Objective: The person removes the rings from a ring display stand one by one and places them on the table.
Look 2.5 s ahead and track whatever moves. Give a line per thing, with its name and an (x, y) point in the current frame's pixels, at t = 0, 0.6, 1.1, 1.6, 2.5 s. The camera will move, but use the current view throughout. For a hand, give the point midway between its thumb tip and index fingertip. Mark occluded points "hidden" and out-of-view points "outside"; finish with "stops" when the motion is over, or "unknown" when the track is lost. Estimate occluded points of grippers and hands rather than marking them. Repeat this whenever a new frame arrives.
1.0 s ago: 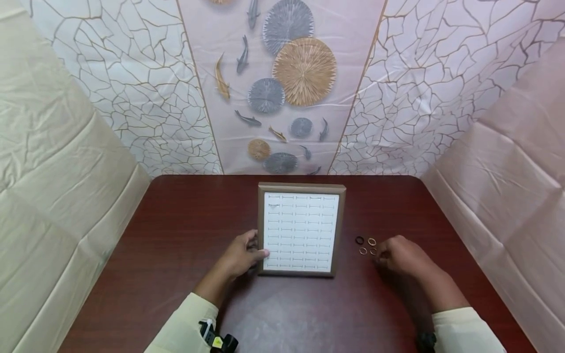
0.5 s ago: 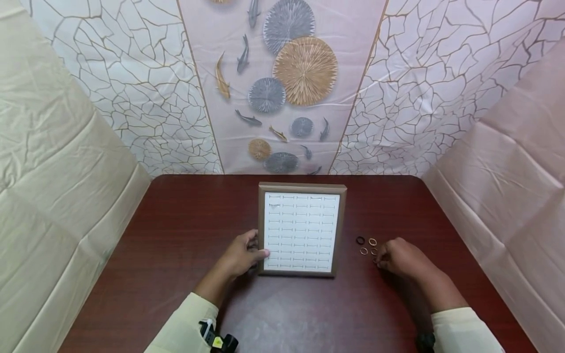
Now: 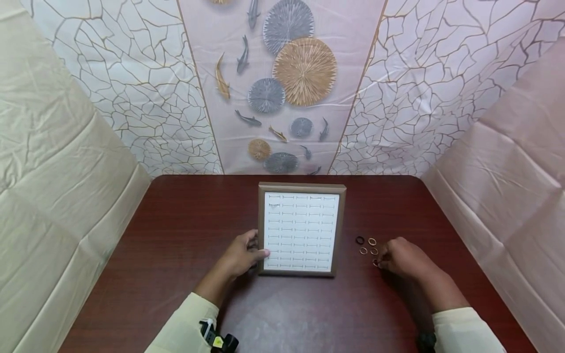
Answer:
right hand: (382, 264) (366, 226) (330, 205) (280, 207) (280, 209)

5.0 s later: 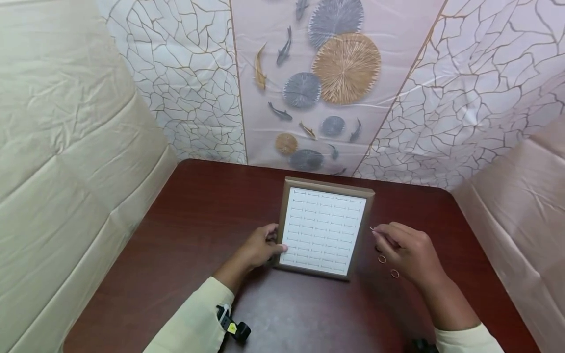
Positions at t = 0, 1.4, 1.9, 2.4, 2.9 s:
thin silver ring: (373, 228) (389, 266) (382, 270) stops
right hand: (379, 234) (395, 265) (389, 269) stops

